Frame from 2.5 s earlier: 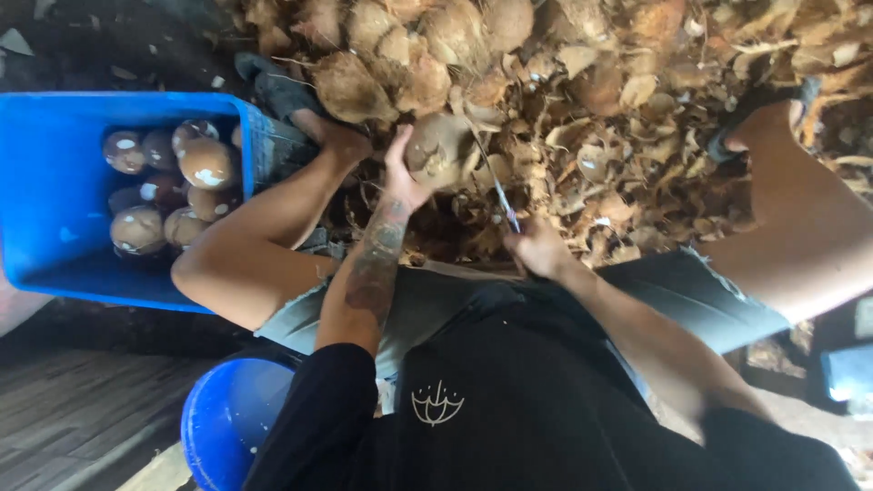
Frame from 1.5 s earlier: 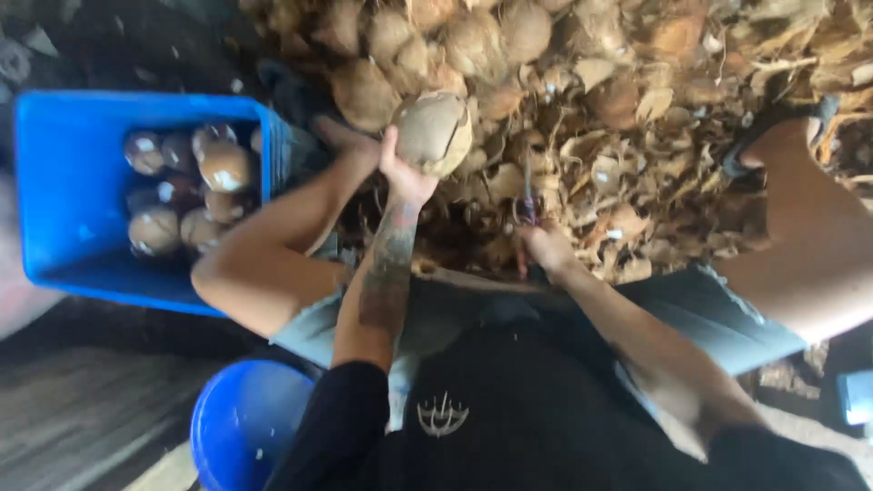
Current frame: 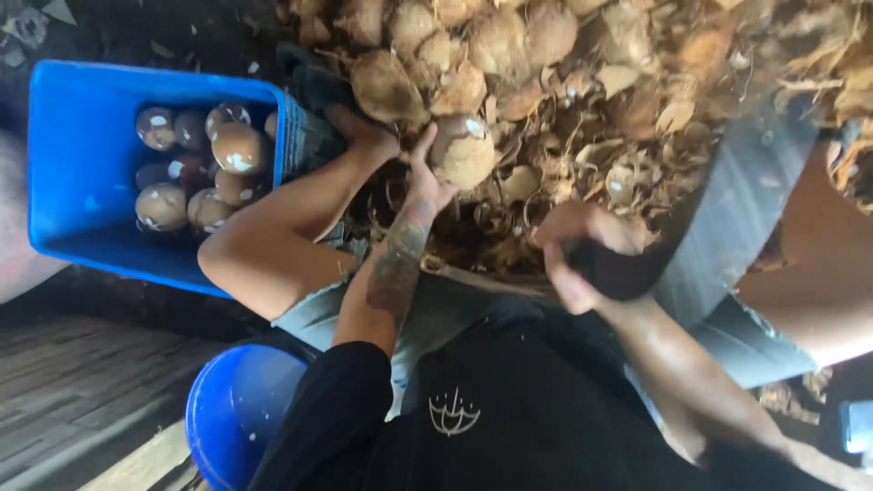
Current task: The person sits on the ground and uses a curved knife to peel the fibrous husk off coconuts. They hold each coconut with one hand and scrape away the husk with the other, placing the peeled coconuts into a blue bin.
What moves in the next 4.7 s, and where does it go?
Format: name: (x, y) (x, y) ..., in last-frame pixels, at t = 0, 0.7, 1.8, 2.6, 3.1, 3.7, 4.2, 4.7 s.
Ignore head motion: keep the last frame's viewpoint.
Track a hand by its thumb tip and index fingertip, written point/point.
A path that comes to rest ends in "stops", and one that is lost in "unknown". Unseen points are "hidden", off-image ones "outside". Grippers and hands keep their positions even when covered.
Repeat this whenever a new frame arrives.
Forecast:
round brown coconut: (461, 151) (468, 148) (453, 141) (462, 154) (459, 144) (468, 150) (479, 161) (469, 148)
curved knife: (716, 218) (527, 204) (774, 225) (526, 196) (769, 170) (703, 217) (619, 168) (587, 170)
left hand: (432, 122)/(455, 123) (436, 118)/(457, 123) (418, 110)/(449, 106) (435, 112)/(460, 116) (429, 116)/(459, 124) (443, 120)/(461, 131) (462, 131)/(478, 137) (437, 121)/(452, 119)
right hand: (548, 240)/(546, 243) (528, 240)/(525, 245) (570, 256)/(572, 261) (528, 245)/(533, 262) (575, 238)/(590, 247) (547, 260)/(554, 271) (564, 220)/(559, 225) (557, 223)/(560, 255)

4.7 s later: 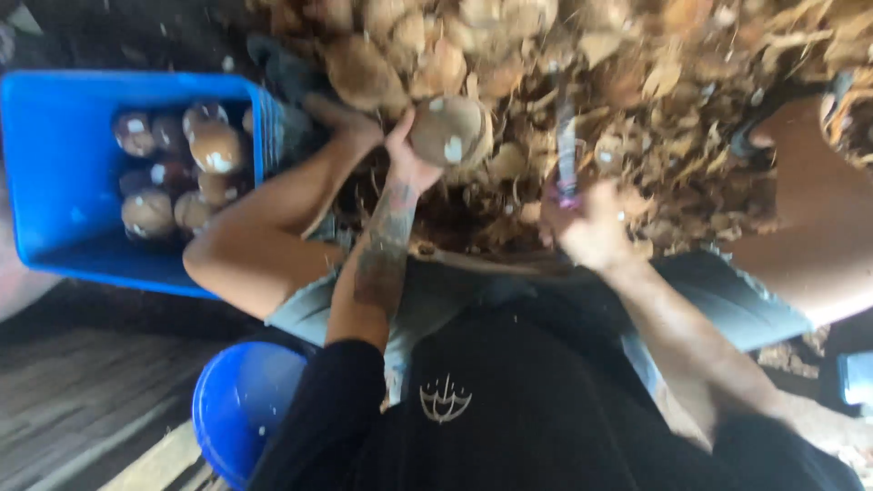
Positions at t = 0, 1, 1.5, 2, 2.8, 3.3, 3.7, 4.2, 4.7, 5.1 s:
curved knife: (566, 147) (608, 164) (553, 160) (535, 155) (532, 128) (511, 163) (641, 177) (582, 202) (542, 171) (491, 164)
left hand: (413, 106)/(430, 102) (447, 117)/(457, 93) (406, 95)/(434, 97) (384, 103)/(418, 89) (419, 113)/(444, 96) (406, 92)/(436, 93) (420, 106)/(424, 102) (413, 100)/(434, 104) (414, 106)/(442, 106) (431, 100)/(450, 104)
right hand: (539, 204)/(543, 236) (545, 298)/(552, 293) (523, 222)/(530, 255) (536, 234)/(533, 244) (499, 224)/(501, 215) (500, 231)/(502, 235) (516, 220)/(526, 220) (503, 214)/(507, 195) (522, 221)/(523, 209) (520, 224)/(517, 196)

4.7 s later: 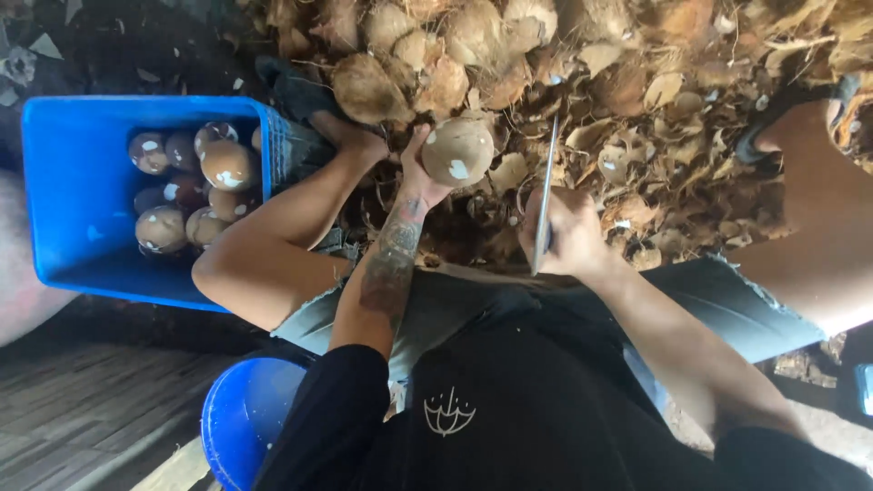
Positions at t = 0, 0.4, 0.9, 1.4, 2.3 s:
curved knife: (547, 184) (496, 178) (559, 136) (544, 147) (550, 148)
left hand: (420, 123)/(448, 122) (436, 117)/(456, 119) (416, 116)/(448, 118) (430, 123)/(463, 122) (418, 102)/(459, 97)
right hand: (528, 234)/(530, 222) (527, 237)/(523, 209) (540, 212)/(546, 194) (539, 218)/(548, 202) (551, 212)/(563, 202)

